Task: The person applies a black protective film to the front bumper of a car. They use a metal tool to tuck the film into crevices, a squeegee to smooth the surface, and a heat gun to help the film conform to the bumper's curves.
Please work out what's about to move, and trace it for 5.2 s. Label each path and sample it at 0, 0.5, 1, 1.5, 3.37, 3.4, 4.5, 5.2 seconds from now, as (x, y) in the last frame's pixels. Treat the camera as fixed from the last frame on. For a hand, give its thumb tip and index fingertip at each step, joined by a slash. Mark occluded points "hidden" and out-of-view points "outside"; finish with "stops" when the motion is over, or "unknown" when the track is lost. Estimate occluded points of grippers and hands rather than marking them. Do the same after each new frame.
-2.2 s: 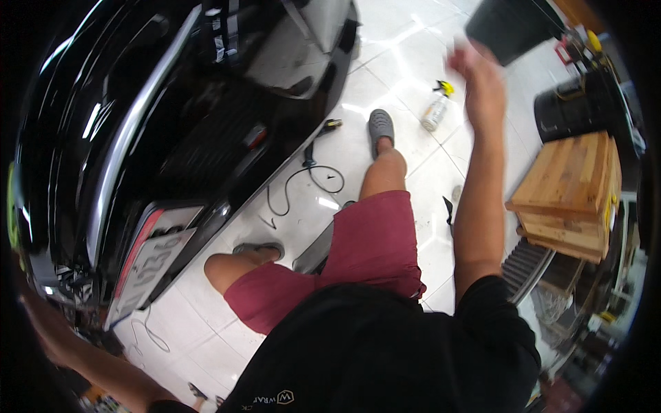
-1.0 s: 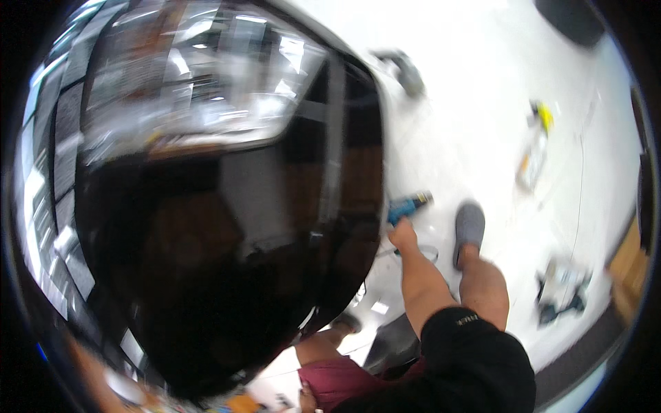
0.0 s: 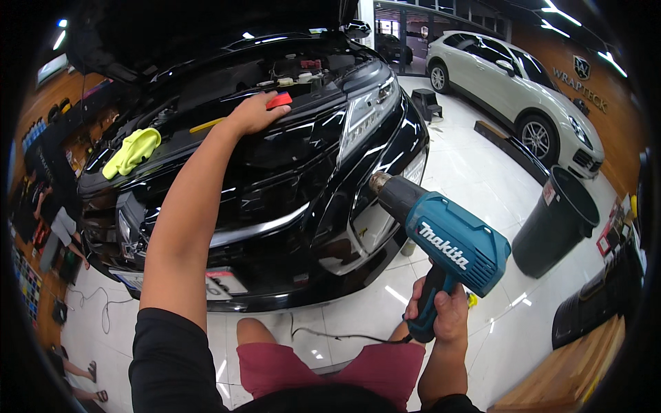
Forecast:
teal Makita heat gun: (446, 240) (438, 209) (302, 295) (277, 281) (222, 328) (221, 330) (270, 307) (245, 302)
red squeegee with blue felt edge: (279, 100) (232, 231) (308, 367) (267, 364) (267, 194) (264, 195) (416, 171) (352, 168)
left hand: (286, 109)/(273, 93) (235, 237)/(222, 216) (286, 370)/(296, 362) (260, 381)/(256, 355) (227, 356)/(220, 321) (228, 358)/(219, 322) (287, 332)/(269, 287) (291, 330)/(267, 289)
right hand: (443, 292)/(429, 264) (450, 261)/(425, 234) (319, 373)/(290, 348) (299, 368)/(293, 342) (290, 195)/(273, 187) (287, 196)/(270, 188) (426, 161)/(420, 148) (350, 154)/(350, 154)

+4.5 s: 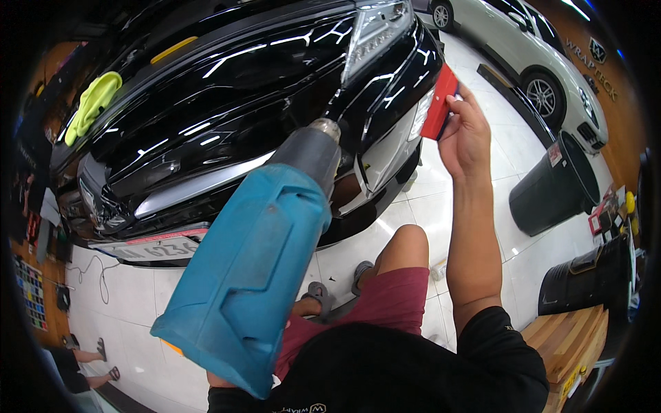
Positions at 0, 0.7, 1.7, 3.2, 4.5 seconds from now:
teal Makita heat gun: (258, 258) (237, 251) (225, 252) (228, 236) (208, 273)
red squeegee with blue felt edge: (440, 101) (359, 89) (402, 99) (358, 93) (348, 116)
left hand: (280, 315)/(254, 252) (285, 315)/(249, 258) (266, 316)/(232, 250) (273, 297)/(239, 234) (227, 332)/(213, 276)
right hand: (455, 91)/(446, 75) (358, 72)/(355, 72) (408, 82)/(401, 73) (355, 78)/(352, 80) (355, 98)/(345, 110)

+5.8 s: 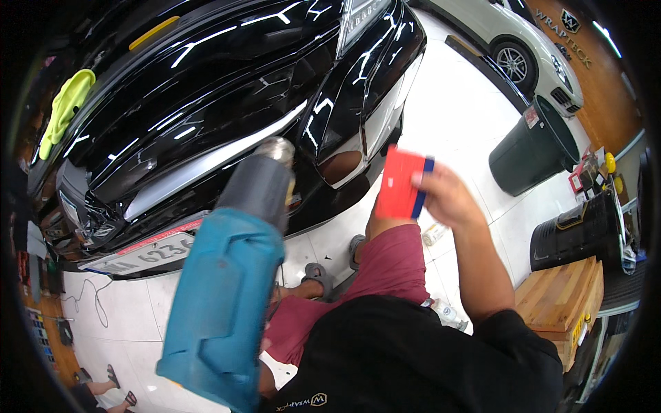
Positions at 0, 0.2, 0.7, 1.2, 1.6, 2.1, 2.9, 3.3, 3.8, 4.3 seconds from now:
teal Makita heat gun: (229, 284) (289, 285) (296, 298) (191, 316) (313, 183) (124, 311) (195, 312) (522, 126) (492, 86) (494, 81)
red squeegee with blue felt edge: (404, 185) (387, 257) (356, 288) (353, 293) (342, 303) (343, 280) (305, 379) (530, 244) (527, 188) (529, 181)
left hand: (264, 339)/(243, 287) (279, 327)/(249, 268) (309, 339)/(264, 271) (244, 368)/(205, 303) (311, 283)/(286, 213) (172, 401)/(134, 288) (227, 360)/(208, 334) (401, 173)/(408, 136) (315, 71)/(319, 45) (320, 56)/(330, 31)
right hand: (414, 174)/(397, 162) (389, 252)/(381, 246) (360, 291)/(350, 287) (364, 298)/(348, 292) (353, 309)/(338, 300) (352, 284)/(338, 278) (276, 363)/(255, 340) (540, 188)/(484, 156) (526, 137)/(454, 124) (520, 129)/(462, 112)

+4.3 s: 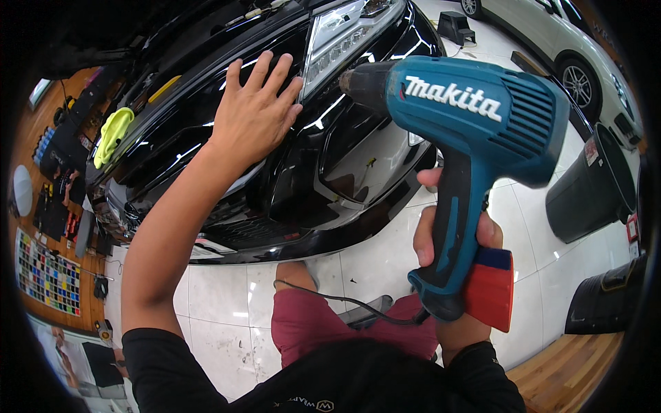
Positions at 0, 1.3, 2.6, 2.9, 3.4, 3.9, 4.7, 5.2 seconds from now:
teal Makita heat gun: (465, 124) (449, 114) (517, 200) (488, 217) (458, 224) (457, 240) (441, 241) (461, 252)
red squeegee with blue felt edge: (490, 287) (489, 265) (511, 278) (480, 270) (458, 274) (462, 290) (445, 296) (456, 309)
yellow microfiber cloth: (113, 135) (113, 135) (118, 128) (100, 136) (266, 66) (130, 182) (184, 195) (222, 53)
left hand: (290, 105)/(299, 76) (272, 97)/(275, 67) (120, 122)/(95, 112) (85, 138)/(88, 135) (273, 80)/(269, 51) (135, 169)/(125, 158) (215, 171)/(201, 140) (268, 59)/(280, 36)
right hand: (494, 205)/(418, 172) (490, 188)/(417, 158) (522, 238)/(500, 226) (482, 239)/(472, 234) (457, 245)/(446, 246) (458, 265)/(447, 262) (440, 265)/(428, 267) (458, 281)/(448, 275)

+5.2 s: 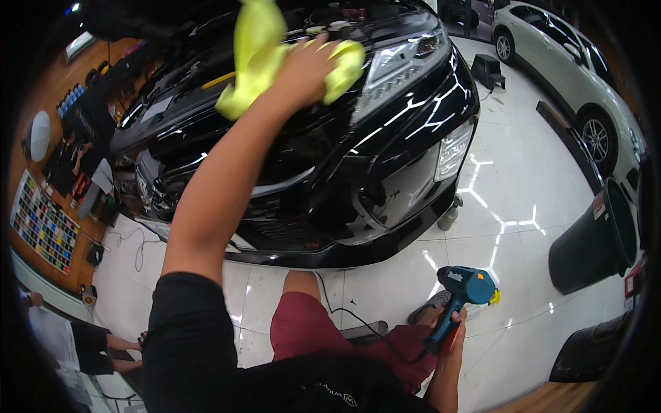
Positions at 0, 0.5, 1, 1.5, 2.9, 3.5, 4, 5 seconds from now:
teal Makita heat gun: (463, 287) (466, 265) (431, 266) (391, 286) stops
red squeegee with blue felt edge: (450, 339) (442, 310) (414, 299) (388, 308) (374, 135) (366, 136) (363, 146) (348, 174)
yellow microfiber cloth: (277, 62) (279, 88) (249, 22) (242, 56) stops
left hand: (319, 79)/(334, 59) (342, 81)/(349, 53) outside (274, 174)/(280, 146) (358, 192)/(353, 158) (293, 196)/(291, 176) (228, 201)/(263, 188) unknown
right hand: (456, 312)/(447, 306) (460, 281)/(450, 280) (424, 282)/(420, 282) (389, 300)/(394, 296) (373, 117)/(374, 122) (365, 119)/(369, 126) (358, 131)/(364, 134) (353, 154)/(350, 159)

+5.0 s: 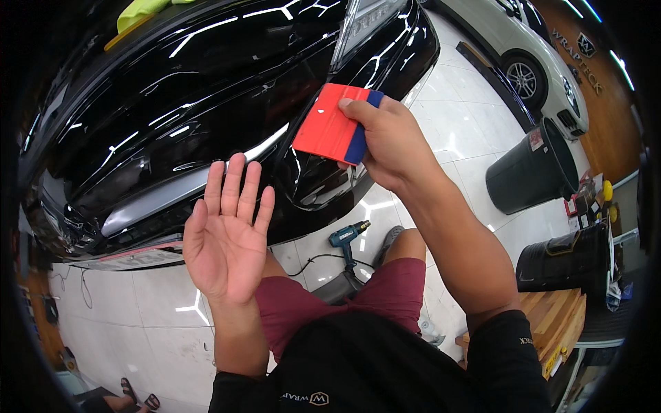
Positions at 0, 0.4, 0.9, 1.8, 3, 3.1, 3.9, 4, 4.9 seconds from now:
red squeegee with blue felt edge: (337, 124) (361, 123) (321, 123) (320, 123) (332, 115) (329, 113) (324, 116) (322, 111) (333, 107)
right hand: (345, 98)/(334, 105) (367, 99)/(355, 100) (328, 100)/(323, 105) (323, 106)/(319, 118) (350, 97)/(337, 112) (348, 97)/(335, 114) (342, 96)/(332, 113) (338, 92)/(331, 107) (349, 90)/(341, 102)

